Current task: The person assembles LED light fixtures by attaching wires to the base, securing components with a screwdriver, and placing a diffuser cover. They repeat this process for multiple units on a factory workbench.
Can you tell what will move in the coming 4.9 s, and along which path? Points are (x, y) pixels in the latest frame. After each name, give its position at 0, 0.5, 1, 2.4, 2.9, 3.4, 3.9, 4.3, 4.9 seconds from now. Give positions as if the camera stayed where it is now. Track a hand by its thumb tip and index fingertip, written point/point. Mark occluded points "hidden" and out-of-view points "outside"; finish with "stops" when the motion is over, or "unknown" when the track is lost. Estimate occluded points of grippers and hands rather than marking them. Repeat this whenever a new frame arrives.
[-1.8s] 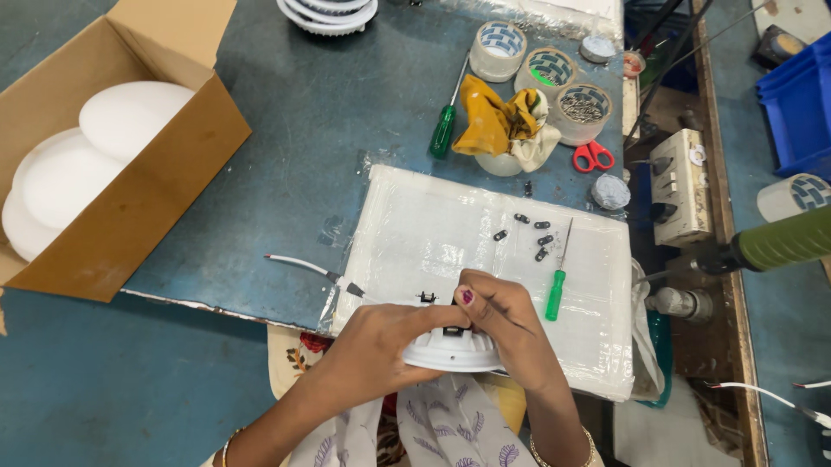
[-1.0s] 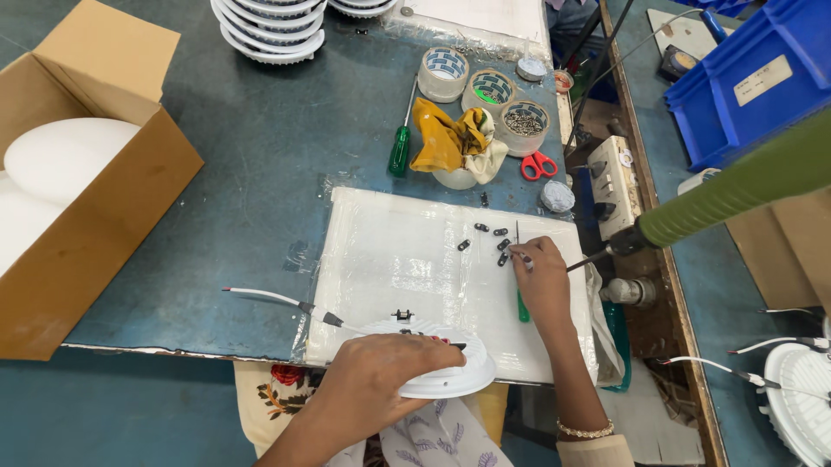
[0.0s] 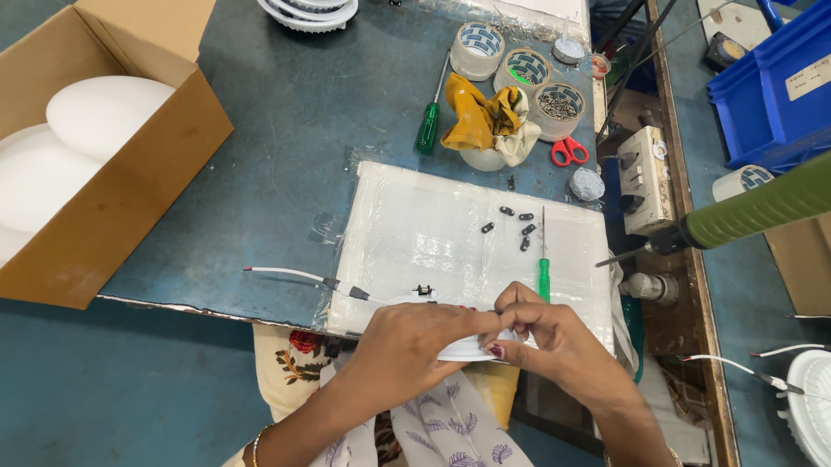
round white LED light fixture: (461, 342) (465, 338) (458, 333) (451, 340) (437, 317) (393, 266) (373, 262) (375, 306) (329, 321)
green electric screwdriver: (753, 214) (753, 214) (772, 211) (656, 420) (767, 371) outside stops
left hand: (476, 364)/(492, 321) (482, 353)/(498, 315) (476, 352)/(489, 315) (474, 359)/(493, 316) (460, 338)/(457, 271) (337, 256)/(339, 228) (346, 296)/(288, 239) (363, 315)/(350, 229) (344, 322)/(322, 289)
right hand: (497, 354)/(486, 346) (521, 334)/(523, 313) (800, 181)/(786, 186) (826, 409)/(782, 430) outside (527, 288)/(582, 240) (426, 291)/(418, 248) (383, 331)/(364, 281) (315, 269)/(340, 277)

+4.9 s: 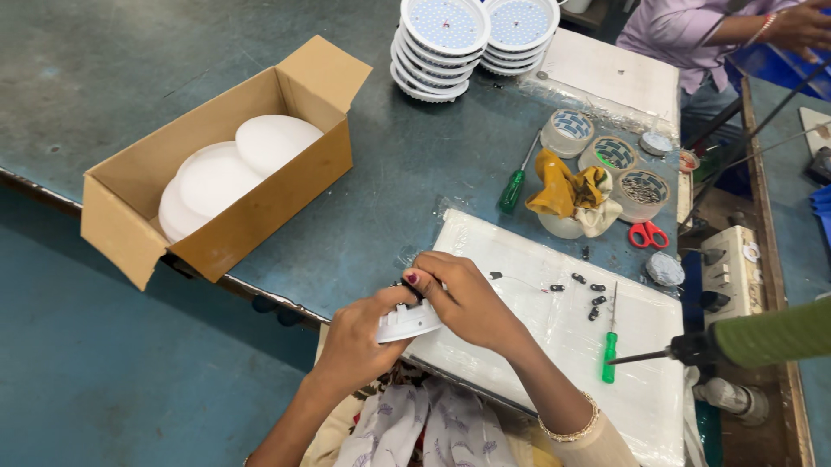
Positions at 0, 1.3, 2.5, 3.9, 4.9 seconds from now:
round white LED light fixture: (408, 320) (431, 309) (425, 313) (425, 311) (428, 320)
left hand: (417, 328)/(407, 293) (429, 334)/(446, 297) (451, 336)/(477, 300) (454, 336)/(478, 298) (436, 351)/(463, 325)
right hand: (410, 272)/(424, 286) (603, 323)/(606, 312) (484, 330)/(480, 332) (481, 319)/(486, 321) (492, 263)/(484, 252)

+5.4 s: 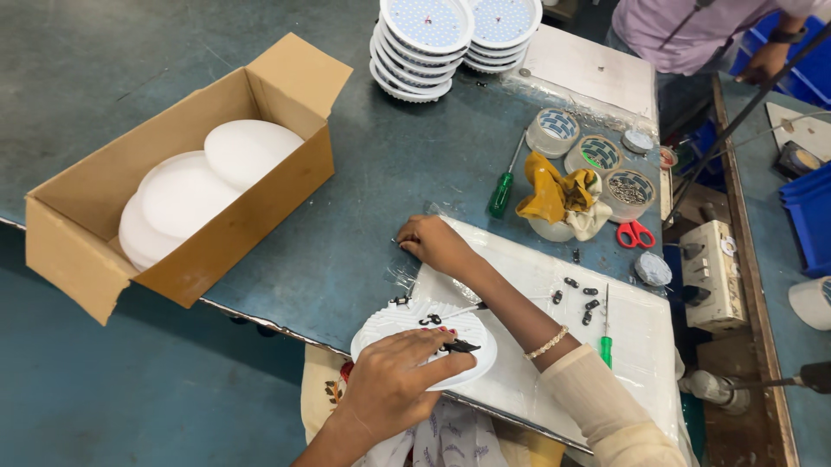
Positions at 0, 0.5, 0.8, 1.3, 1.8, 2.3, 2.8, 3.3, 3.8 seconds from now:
green electric screwdriver: (815, 377) (815, 377) (815, 377) (815, 377) (815, 377) (815, 377) (815, 377) (805, 307) (755, 391)
left hand: (436, 383)/(467, 355) (437, 385)/(470, 355) (439, 370)/(463, 344) (447, 360)/(469, 325) (453, 357)/(480, 314) (455, 353)/(481, 309) (452, 348)/(477, 318) (445, 347)/(466, 320) (440, 354)/(462, 324)
right hand: (403, 247)/(399, 239) (393, 245)/(393, 239) (425, 242)/(426, 238) (492, 354)/(488, 350) (484, 345)/(504, 343) (479, 341)/(504, 327) (486, 332)/(494, 326) (812, 273)/(758, 226) outside/(825, 351)

